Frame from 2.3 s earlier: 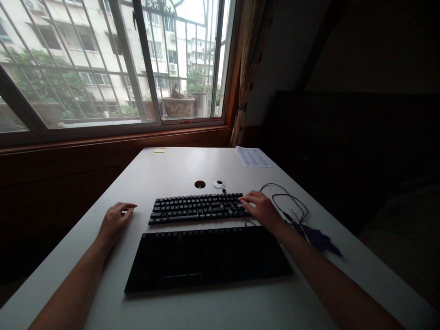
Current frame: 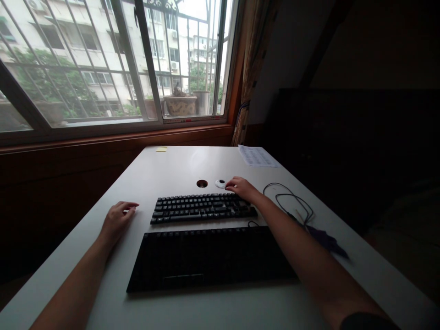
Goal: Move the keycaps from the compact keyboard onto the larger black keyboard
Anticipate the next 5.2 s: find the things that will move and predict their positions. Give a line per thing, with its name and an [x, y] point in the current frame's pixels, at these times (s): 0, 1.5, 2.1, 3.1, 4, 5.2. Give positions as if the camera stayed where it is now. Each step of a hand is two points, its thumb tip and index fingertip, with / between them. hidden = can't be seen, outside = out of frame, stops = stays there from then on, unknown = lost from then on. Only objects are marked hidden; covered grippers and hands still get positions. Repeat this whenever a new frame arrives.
black keycap: [226, 188] [248, 227] [248, 229] [248, 229] [249, 230] hidden
right hand: [228, 188]/[226, 188] [251, 230]/[247, 229] [253, 230]/[249, 229] [251, 230]/[245, 229] [250, 231]/[247, 233] [250, 226]/[247, 223]

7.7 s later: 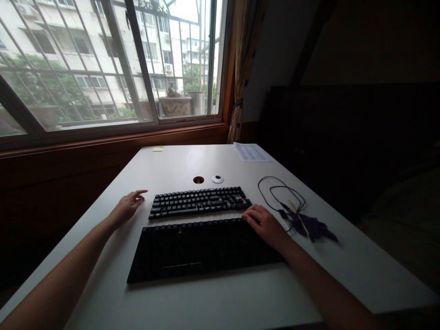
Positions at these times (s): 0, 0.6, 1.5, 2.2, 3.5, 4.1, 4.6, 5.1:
black keycap: [157, 195] [156, 195] [149, 198] [144, 206] [143, 237] [142, 238] [144, 231] [145, 230]
left hand: [143, 199]/[148, 193] [144, 203]/[157, 196] [148, 200]/[150, 198] [144, 210]/[143, 206] [141, 242]/[144, 238] [140, 244]/[144, 238] [145, 233]/[144, 228] [145, 232]/[147, 225]

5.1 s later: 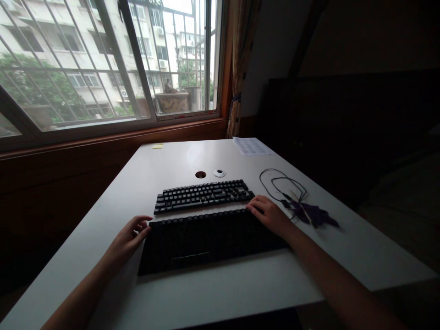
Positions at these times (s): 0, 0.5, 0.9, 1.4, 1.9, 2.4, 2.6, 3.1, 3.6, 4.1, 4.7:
left hand: [151, 227]/[152, 221] [151, 227]/[152, 221] [151, 227]/[152, 221] [149, 226]/[150, 221] [148, 226]/[149, 222] [149, 225]/[150, 222] [152, 227]/[151, 222] [152, 228]/[151, 222] [151, 227]/[150, 223] [146, 218]/[148, 214] [160, 192]/[164, 191]

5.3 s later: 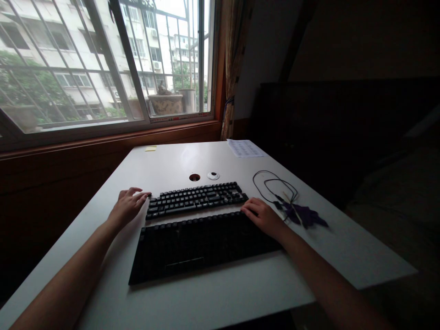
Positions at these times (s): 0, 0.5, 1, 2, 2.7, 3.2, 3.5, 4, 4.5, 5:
black keycap: [149, 195] [145, 195] [143, 197] [150, 236] [149, 236] [148, 232] [148, 231] [149, 228] [152, 225] [153, 224]
left hand: [146, 197]/[150, 194] [143, 197]/[144, 193] [145, 196]/[143, 197] [147, 241]/[149, 234] [148, 241]/[149, 234] [145, 242]/[148, 231] [137, 232]/[142, 225] [147, 226]/[148, 219] [153, 226]/[152, 221] [152, 226]/[152, 222]

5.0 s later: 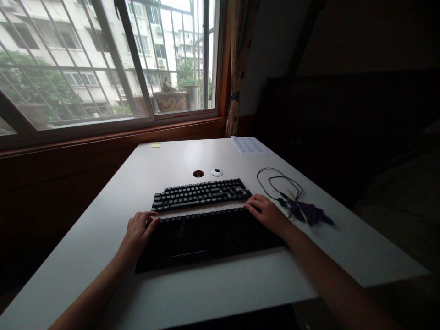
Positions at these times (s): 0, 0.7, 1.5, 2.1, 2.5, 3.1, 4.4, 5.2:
left hand: [157, 220]/[157, 216] [158, 220]/[158, 216] [158, 221]/[156, 217] [156, 223]/[154, 218] [156, 223]/[155, 218] [159, 224]/[159, 220] [157, 222]/[158, 220] [163, 191]/[166, 189]

